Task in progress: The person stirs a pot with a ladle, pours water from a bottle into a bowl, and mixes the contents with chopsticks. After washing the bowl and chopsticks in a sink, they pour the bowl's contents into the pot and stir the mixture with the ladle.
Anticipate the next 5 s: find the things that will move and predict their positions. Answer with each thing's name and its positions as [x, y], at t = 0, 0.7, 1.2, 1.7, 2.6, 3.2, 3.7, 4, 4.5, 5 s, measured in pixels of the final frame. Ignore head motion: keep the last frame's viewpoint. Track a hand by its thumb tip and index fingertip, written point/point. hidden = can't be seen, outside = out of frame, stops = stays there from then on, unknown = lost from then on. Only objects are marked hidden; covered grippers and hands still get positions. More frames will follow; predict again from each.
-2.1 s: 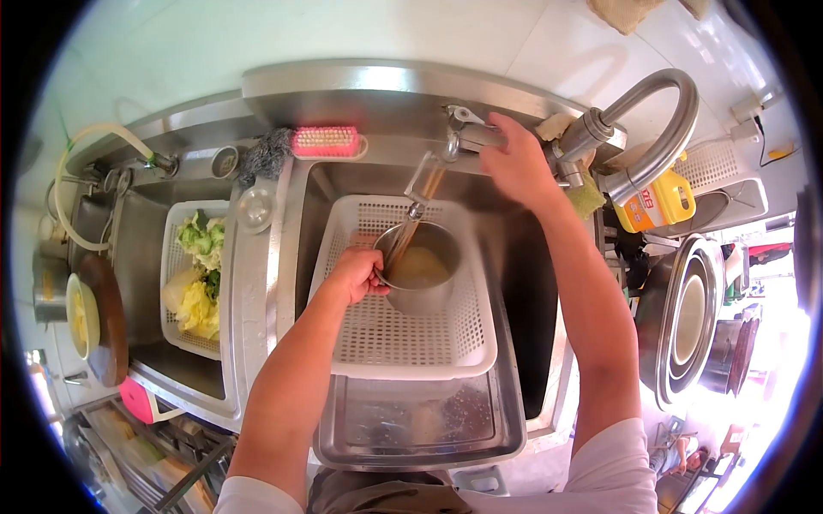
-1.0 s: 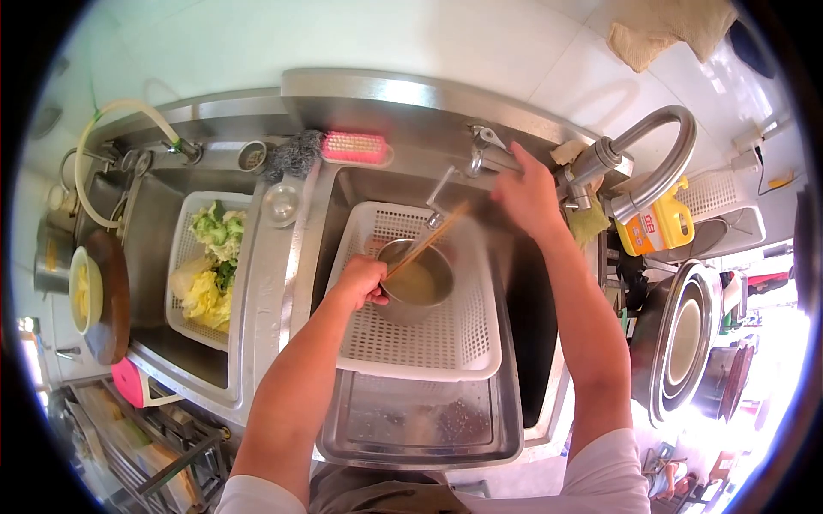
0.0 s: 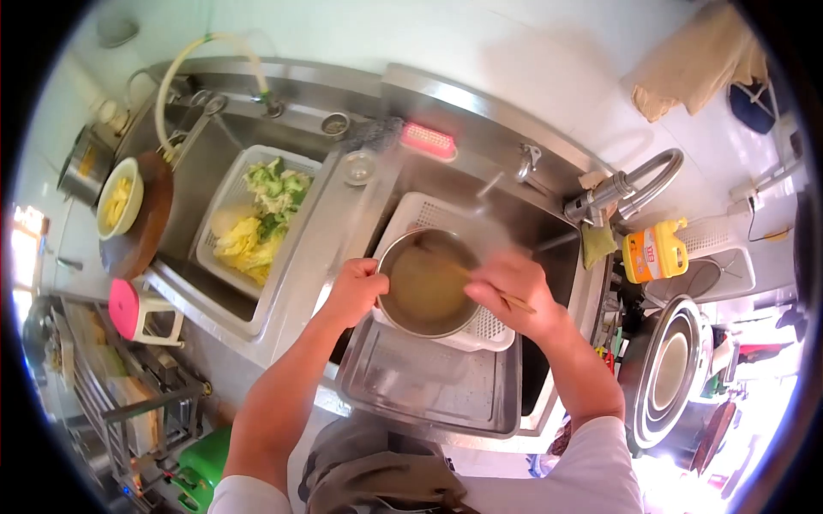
small steel pot: [430, 283] outside outside outside hidden hidden hidden hidden hidden hidden
wooden chopsticks: [489, 288] outside outside hidden hidden hidden hidden hidden hidden hidden
left hand: [386, 284]/[382, 291] outside outside outside unknown
right hand: [474, 288]/[479, 284] outside outside unknown

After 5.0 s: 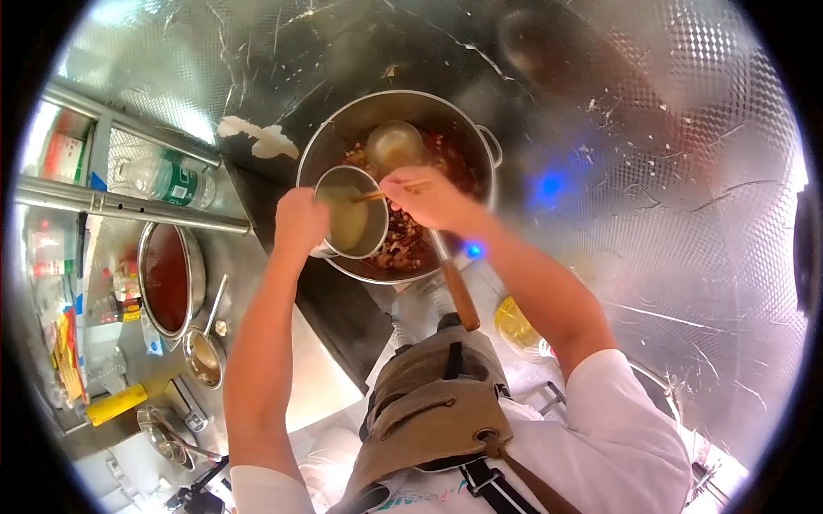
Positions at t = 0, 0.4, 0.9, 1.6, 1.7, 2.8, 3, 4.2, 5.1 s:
small steel pot: [347, 213] [337, 208] [346, 184] [356, 179] [349, 177] [277, 485] [304, 492] outside outside
wooden chopsticks: [386, 191] [432, 196] [449, 207] [472, 223] [475, 225] [287, 486] [312, 487] outside outside
left hand: [317, 205]/[312, 209] [363, 196]/[360, 199] [393, 202]/[391, 203] [403, 205]/[399, 207] [402, 204]/[397, 207] [290, 501]/[290, 497] [324, 513]/[321, 508] outside outside
right hand: [386, 188]/[383, 195] [445, 181]/[439, 193] [456, 198]/[448, 205] [450, 219]/[443, 210] [445, 218]/[437, 211] [316, 456]/[300, 435] [328, 465]/[332, 453] outside outside

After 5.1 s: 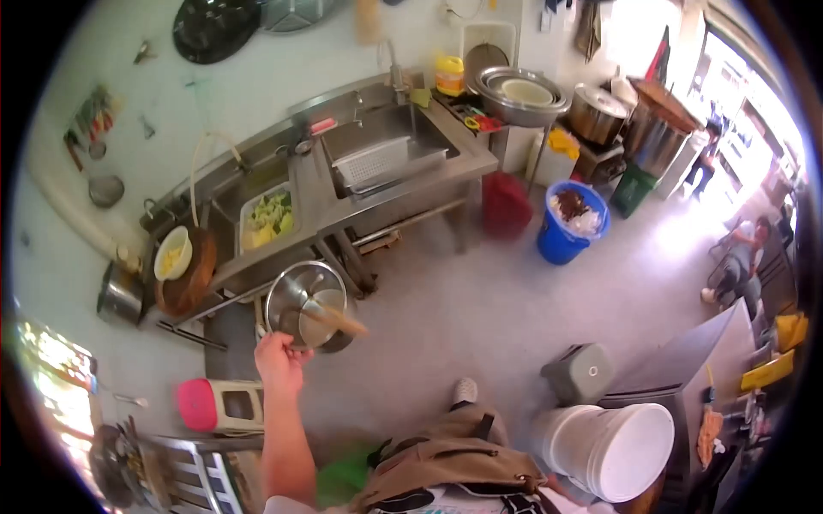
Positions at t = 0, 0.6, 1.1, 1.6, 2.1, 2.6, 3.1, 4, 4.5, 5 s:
small steel pot: [309, 306] [352, 120] [377, 154] hidden hidden hidden hidden hidden hidden hidden
wooden chopsticks: [334, 319] [360, 120] [380, 137] hidden hidden hidden hidden hidden hidden hidden
left hand: [287, 334]/[284, 340] [342, 126]/[341, 128] [362, 151]/[365, 149] [422, 109]/[425, 119] [519, 448]/[517, 440] outside outside unknown
right hand: [528, 473]/[532, 475] [548, 313]/[542, 321] [432, 345]/[426, 352] [416, 365]/[396, 372] [443, 467]/[431, 455] outside outside unknown

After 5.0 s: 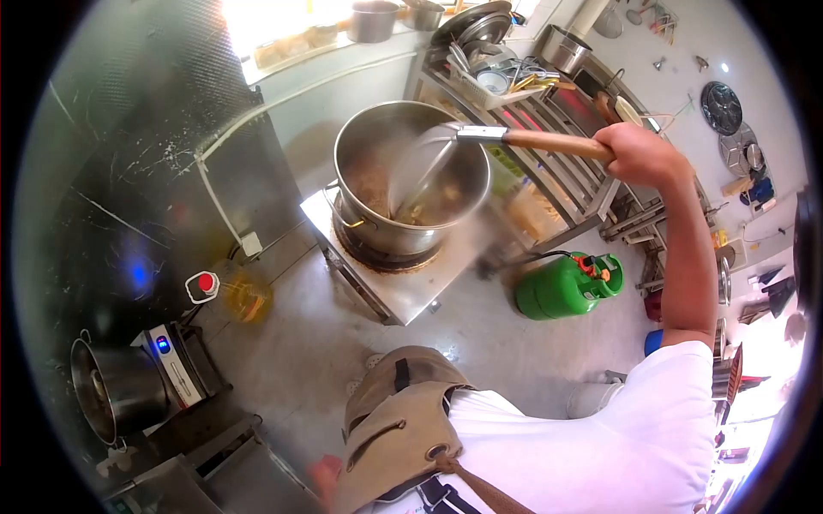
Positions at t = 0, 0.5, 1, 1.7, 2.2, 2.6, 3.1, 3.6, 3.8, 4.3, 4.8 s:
wooden-handled skimmer ladle: [499, 135] [484, 145] [469, 177] hidden hidden hidden hidden hidden hidden hidden hidden
white lidded bucket with yellow stain: outside outside outside outside outside outside outside outside outside outside [563, 475]
white plastic bucket: [428, 484] [428, 484] [428, 484] [428, 484] [428, 484] [428, 484] hidden hidden hidden hidden [510, 483]
left hand: [325, 458]/[331, 459] [341, 475]/[343, 476] [349, 466]/[356, 469] [308, 493]/[322, 487] outside/[367, 511] outside outside outside outside outside/[511, 509] [572, 457]/[567, 452]
right hand: [618, 165]/[609, 158] [563, 194]/[558, 186] [523, 230]/[521, 218] [228, 373]/[226, 370] [226, 440]/[227, 435] outside outside outside outside outside outside

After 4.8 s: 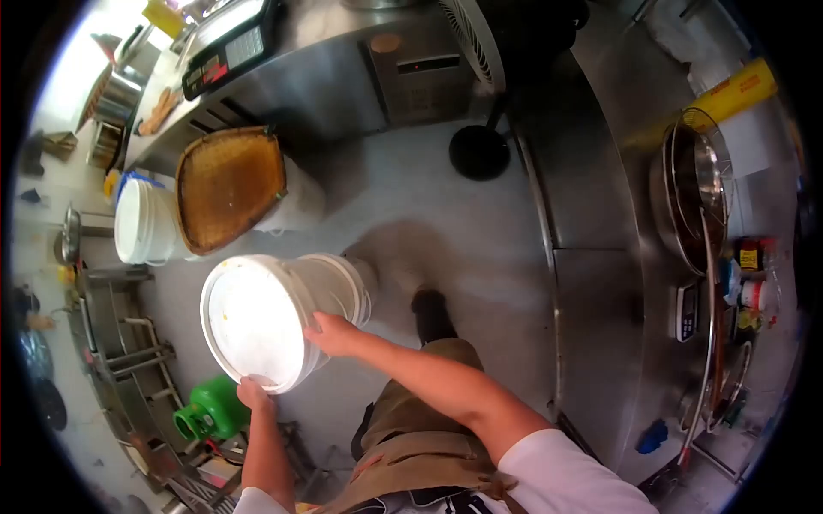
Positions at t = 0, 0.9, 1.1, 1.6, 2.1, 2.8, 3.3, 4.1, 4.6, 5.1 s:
white lidded bucket with yellow stain: [261, 323] [238, 287] stops
white plastic bucket: [339, 290] [280, 262] stops
woven bamboo tray: [229, 188] [229, 188] [240, 182] [244, 186] [243, 190] [244, 193] [236, 192] [231, 193] [230, 207] [234, 217]
steel refrigerator door: [321, 100] [321, 100] [321, 100] [321, 100] [297, 73] [286, 93] [292, 102] [299, 102] [337, 131] [344, 134]
left hand: [247, 377]/[253, 377] [296, 216]/[298, 222] [277, 218]/[283, 220] [274, 223]/[280, 224] [278, 217]/[284, 217] [277, 219]/[283, 218] [290, 215]/[297, 212] [272, 215]/[274, 212] [259, 248]/[264, 248] [279, 259]/[290, 263]
right hand: [306, 328]/[318, 318] [301, 145]/[303, 152] [293, 156]/[295, 160] [294, 175]/[296, 176] [244, 110]/[250, 100] [247, 129]/[254, 127] [253, 135]/[259, 135] [252, 136]/[258, 138] [289, 185]/[299, 187] [291, 188]/[298, 181]

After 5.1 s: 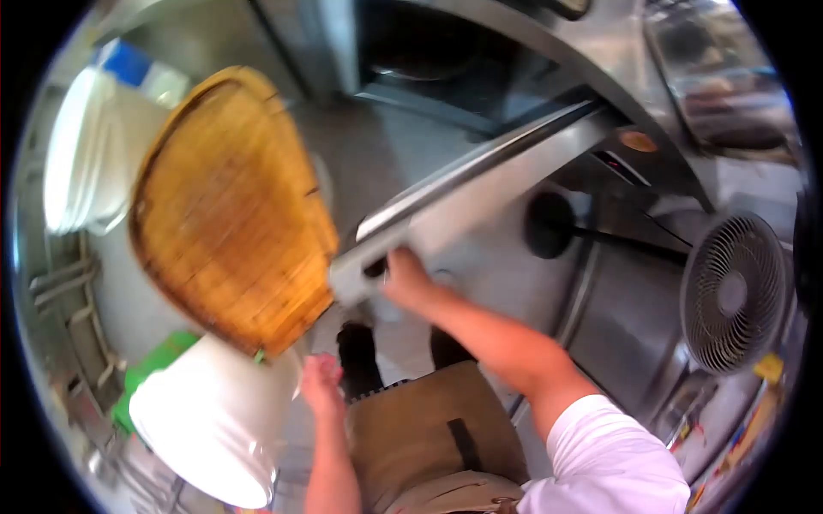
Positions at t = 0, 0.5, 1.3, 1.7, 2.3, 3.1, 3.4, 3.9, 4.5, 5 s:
white lidded bucket with yellow stain: [216, 414] [216, 414] [266, 414] [376, 433] [578, 411] [612, 394] [612, 394] [612, 394] [612, 394] hidden
white plastic bucket: [304, 357] [304, 357] [347, 362] [413, 360] [479, 344] [537, 326] [537, 326] [537, 326] hidden hidden
steel refrigerator door: [469, 199] [461, 95] [461, 95] [461, 95] [461, 95] [461, 95] [461, 95] [470, 202] [504, 217] [504, 217]
left hand: [309, 360]/[318, 359] [287, 453]/[283, 453] [256, 434]/[257, 431] [293, 477]/[299, 469] [566, 455]/[554, 435] [541, 411]/[529, 414] [321, 334]/[314, 291] [292, 344]/[291, 311] [318, 339]/[309, 294] [313, 315]/[304, 280]
right hand: [368, 273]/[378, 255] [361, 292]/[367, 286] [316, 367]/[327, 354] [407, 367]/[399, 368] [514, 392]/[512, 392] [469, 386]/[471, 378] [326, 89]/[361, 58] [356, 286]/[355, 260] [378, 315]/[390, 300] [440, 85]/[436, 82]

